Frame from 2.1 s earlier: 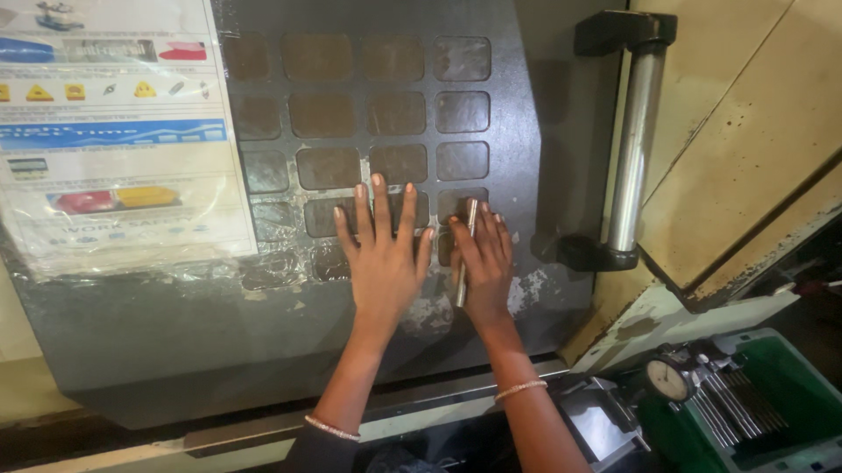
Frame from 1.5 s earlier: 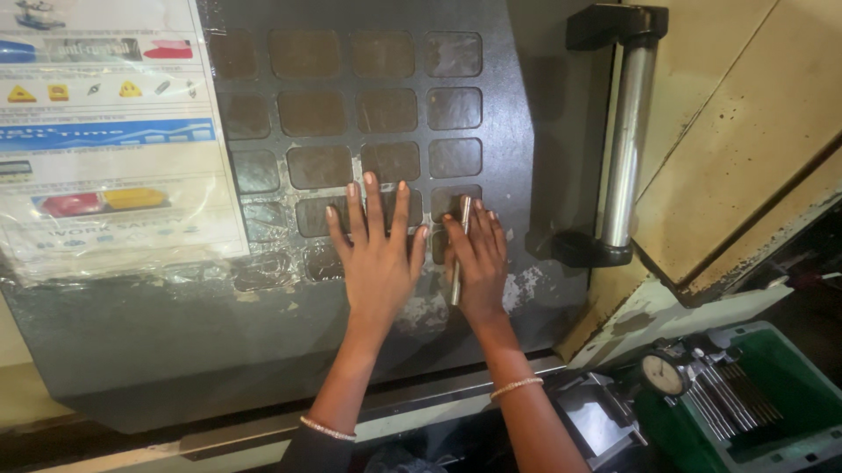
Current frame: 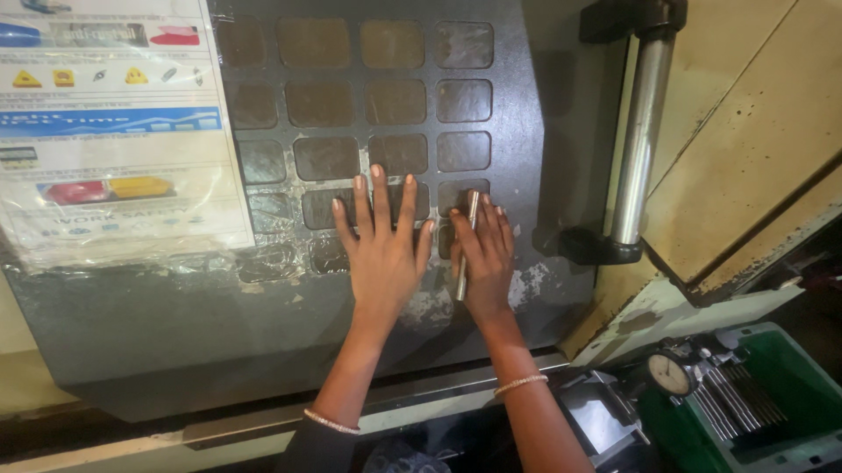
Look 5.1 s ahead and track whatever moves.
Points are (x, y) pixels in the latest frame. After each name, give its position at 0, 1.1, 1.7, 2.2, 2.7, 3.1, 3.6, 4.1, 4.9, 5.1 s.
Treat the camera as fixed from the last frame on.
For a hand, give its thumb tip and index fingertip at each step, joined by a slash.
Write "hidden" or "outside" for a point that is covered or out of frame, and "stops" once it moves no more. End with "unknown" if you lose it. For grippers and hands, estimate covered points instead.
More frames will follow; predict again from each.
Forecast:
steel rod: (467, 244) (468, 245) (468, 243) (466, 244) (466, 245) (466, 245) (465, 244) (467, 243) (684, 323) (684, 321)
left hand: (429, 223)/(409, 178) (431, 221)/(409, 177) (431, 221)/(410, 176) (430, 222)/(408, 178) (429, 224)/(408, 179) (428, 222)/(406, 177) (428, 220)/(408, 175) (428, 220)/(408, 175) (653, 185)/(630, 184) (644, 190)/(626, 190)
right hand: (460, 238)/(457, 210) (461, 236)/(457, 209) (462, 233)/(456, 207) (459, 236)/(455, 209) (458, 236)/(455, 209) (460, 237)/(456, 208) (457, 234)/(456, 207) (459, 234)/(456, 209) (691, 301)/(681, 296) (696, 293)/(668, 284)

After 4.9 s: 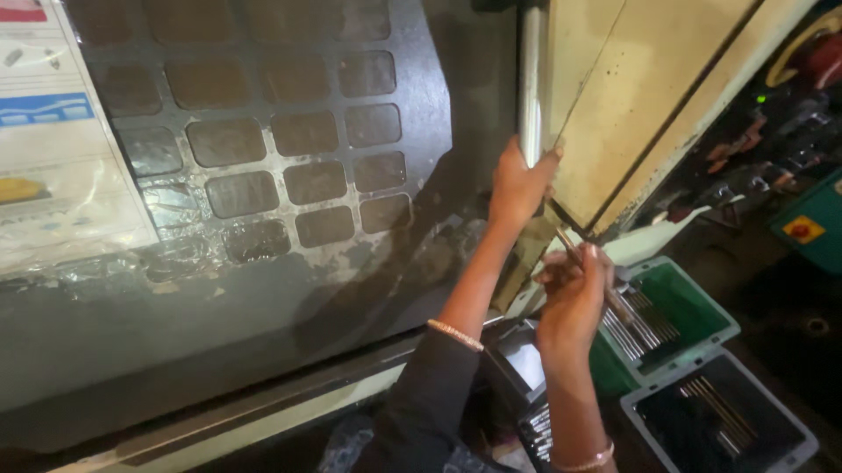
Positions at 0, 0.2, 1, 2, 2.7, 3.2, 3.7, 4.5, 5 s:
grey sliding machine door with window grid: (304, 133) (304, 135) (206, 240) (459, 119) (463, 111) (461, 111) (471, 108) (466, 115) (456, 118)
steel rod: (592, 272) (596, 271) (626, 263) (462, 180) (458, 169) (498, 156) (504, 147) (479, 153) (479, 153)
steel rod: hidden hidden hidden (409, 160) (409, 160) (409, 160) (421, 156) (430, 180) (468, 238)
left hand: (559, 149)/(541, 150) (552, 154)/(537, 156) (431, 189)/(418, 187) (543, 166)/(509, 180) (539, 165)/(505, 177) (539, 164)/(493, 167) (536, 164)/(501, 175) (541, 169)/(503, 171) (558, 167)/(518, 175)
right hand: (596, 251)/(589, 248) (601, 244)/(578, 239) (558, 234)/(530, 240) (429, 154)/(418, 158) (439, 142)/(418, 151) (443, 157)/(451, 154) (447, 154)/(448, 149) (440, 148)/(433, 158) (489, 201)/(485, 205)

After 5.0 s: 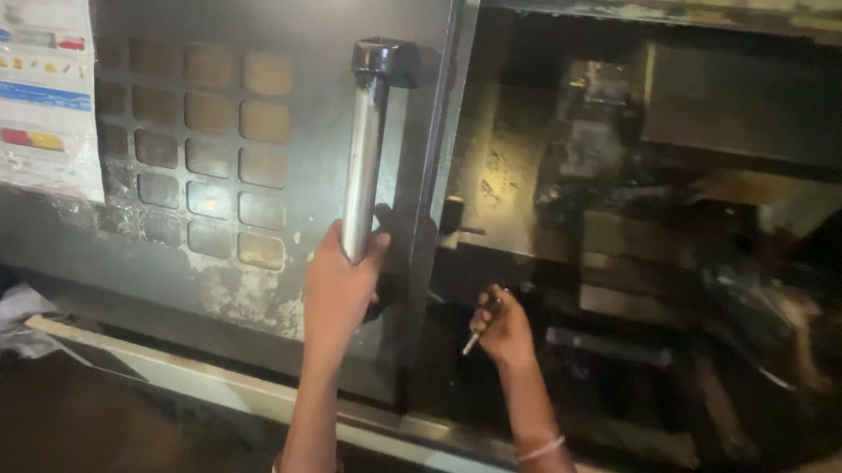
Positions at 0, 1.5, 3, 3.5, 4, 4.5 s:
grey sliding machine door with window grid: (208, 158) (236, 194) (251, 194) (250, 191) (248, 187) (244, 186)
steel rod: (484, 323) (497, 440) outside outside outside outside
left hand: (385, 235)/(368, 234) (415, 273)/(403, 235) (433, 280)/(420, 236) stops
right hand: (500, 290)/(497, 293) (495, 440)/(482, 400) outside outside outside outside

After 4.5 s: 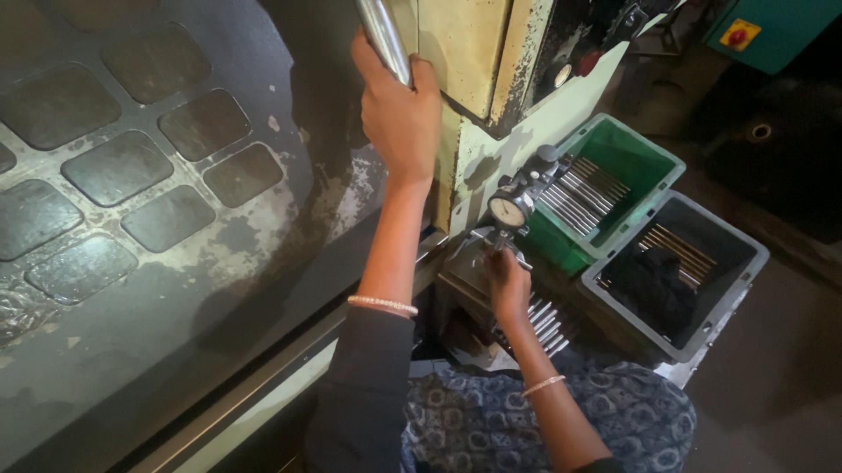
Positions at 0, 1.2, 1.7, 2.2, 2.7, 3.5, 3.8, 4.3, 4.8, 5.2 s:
steel rod: (500, 250) (500, 253) (501, 247) (498, 240) (468, 309) (444, 317) (437, 327) (451, 313) (492, 293) (476, 308)
brass-coloured slotted gauge plate: hidden hidden hidden hidden (453, 315) (445, 341) (439, 341) (437, 319) (456, 319) (430, 318)
dark steel gauge plate: hidden hidden hidden hidden (446, 323) (439, 360) (429, 364) (423, 352) (376, 354) (414, 375)
left hand: (414, 61)/(363, 26) (416, 62)/(365, 27) (415, 57)/(363, 23) (433, 230)/(411, 207) (424, 276)/(445, 277) (420, 306)/(443, 316) (417, 315)/(433, 309) (403, 305)/(417, 294) (364, 297)/(383, 316) (409, 310)/(433, 324)
right hand: (487, 259)/(491, 254) (485, 263)/(490, 256) (498, 256)/(508, 246) (506, 256)/(505, 236) (464, 316)/(466, 299) (460, 325)/(460, 318) (452, 333)/(452, 331) (446, 330)/(435, 329) (477, 304)/(468, 311) (496, 295)/(478, 298)

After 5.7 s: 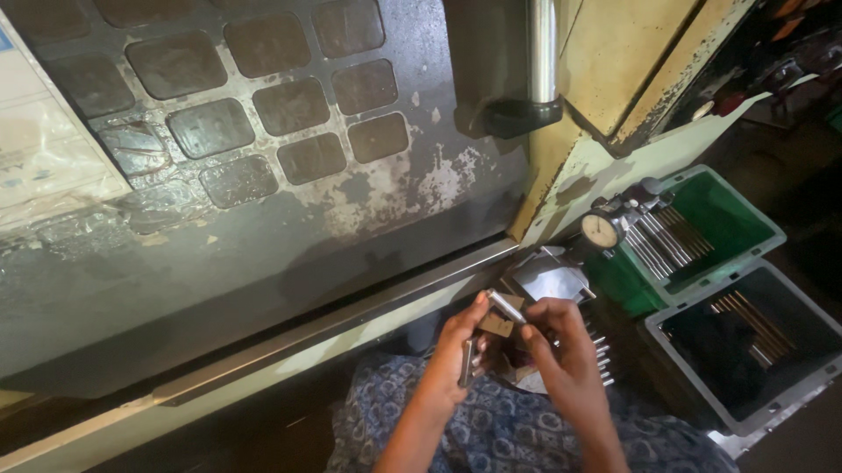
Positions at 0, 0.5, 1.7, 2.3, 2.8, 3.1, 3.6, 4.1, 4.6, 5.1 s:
steel rod: (516, 315) (519, 317) (548, 335) (508, 318) (497, 313) (547, 311) (590, 263) (644, 239) (652, 250) (652, 250)
steel rod: hidden hidden hidden hidden hidden hidden hidden (581, 333) (581, 333) (568, 349)
brass-coloured slotted gauge plate: (499, 315) (498, 315) (516, 320) (482, 317) (492, 320) (529, 308) hidden hidden hidden hidden
dark steel gauge plate: (467, 363) (466, 363) (476, 368) (465, 330) (483, 334) (519, 320) hidden hidden hidden hidden
left hand: (480, 298)/(493, 319) (481, 298)/(492, 323) (492, 302)/(507, 326) (446, 286)/(477, 294) (470, 281)/(483, 287) (498, 297)/(502, 282) (500, 307)/(505, 302) (509, 309)/(514, 305) (537, 349)/(541, 344) (553, 353)/(552, 345)
right hand: (526, 332)/(531, 314) (526, 336)/(526, 316) (518, 336)/(547, 309) (500, 325)/(509, 311) (499, 326)/(510, 306) (545, 313)/(554, 309) (589, 270)/(594, 267) (646, 240)/(650, 239) (645, 264)/(645, 263) (587, 317)/(596, 318)

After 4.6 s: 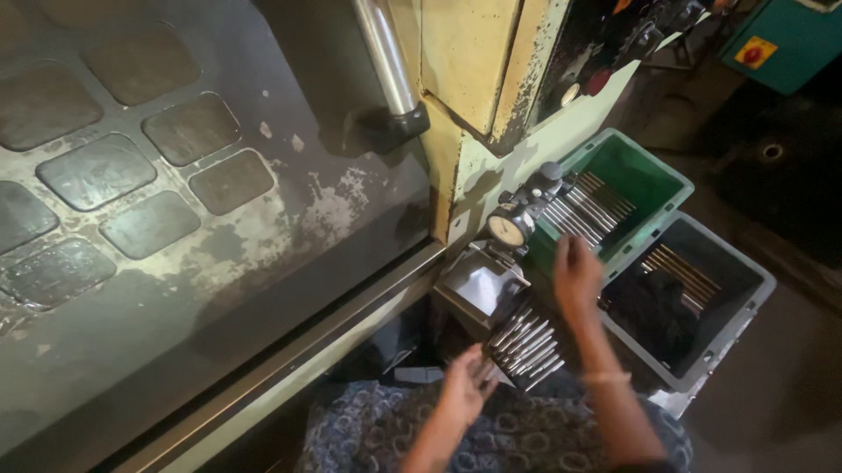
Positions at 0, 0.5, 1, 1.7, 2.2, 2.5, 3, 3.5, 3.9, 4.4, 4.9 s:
steel rod: (510, 330) (505, 345) (517, 336) (450, 377) (332, 376) (183, 245) (67, 180) (87, 176) (90, 176) (94, 178) (104, 178)
left hand: (475, 351)/(480, 343) (492, 351)/(492, 341) (483, 351)/(486, 345) (459, 397)/(444, 377) (222, 313)/(194, 287) (50, 177)/outside (71, 170)/outside (76, 172)/outside stops
right hand: (560, 246)/(562, 244) (523, 305)/(531, 304) (542, 312)/(556, 304) (489, 340)/(458, 345) (358, 331)/(331, 298) (225, 210)/(232, 181) (110, 161)/(80, 120) (129, 161)/(102, 124) (144, 170)/(98, 120) (143, 171)/(102, 125) (148, 172)/(108, 127)

